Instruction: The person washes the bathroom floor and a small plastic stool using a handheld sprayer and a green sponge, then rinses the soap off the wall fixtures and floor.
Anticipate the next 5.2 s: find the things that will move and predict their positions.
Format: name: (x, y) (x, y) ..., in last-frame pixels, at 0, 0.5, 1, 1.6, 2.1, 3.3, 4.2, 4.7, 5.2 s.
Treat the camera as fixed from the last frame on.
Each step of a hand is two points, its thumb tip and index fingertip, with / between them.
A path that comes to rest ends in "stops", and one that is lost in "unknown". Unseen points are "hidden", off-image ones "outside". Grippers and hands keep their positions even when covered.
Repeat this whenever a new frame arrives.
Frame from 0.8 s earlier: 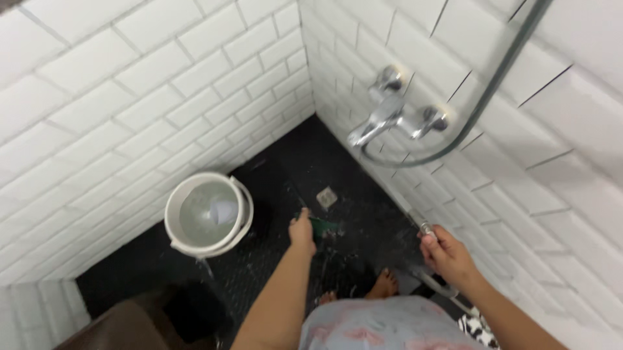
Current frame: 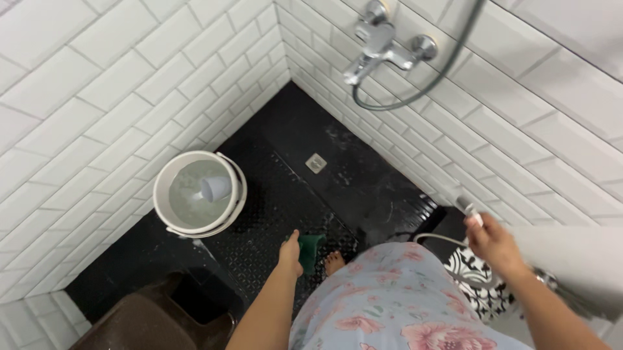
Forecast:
green sponge: (310, 253) (336, 258) (371, 286) outside outside outside outside (558, 297) (448, 259)
chrome handheld sprayer: (471, 211) (527, 245) (490, 262) (458, 346) outside outside outside outside (554, 189)
left hand: (295, 231)/(296, 237) (323, 236)/(321, 242) (352, 275)/(350, 276) outside/(353, 347) outside outside outside (552, 270)/(561, 280) (435, 250)/(431, 239)
right hand: (469, 220)/(469, 231) (524, 250)/(515, 258) (504, 281)/(501, 286) outside/(459, 339) outside outside outside outside outside

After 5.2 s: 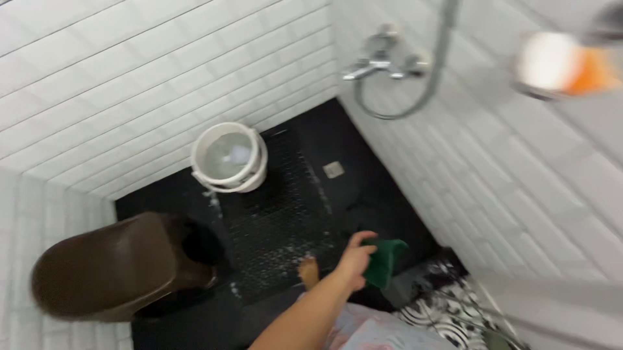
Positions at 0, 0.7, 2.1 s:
green sponge: (383, 261) (327, 182) (328, 160)
chrome handheld sprayer: (499, 224) (321, 136) (331, 134)
left hand: (374, 249)/(374, 238) (330, 154)/(334, 163) (331, 143)/(329, 146)
right hand: (587, 284)/outside (320, 122)/(334, 106) (323, 105)/(326, 107)

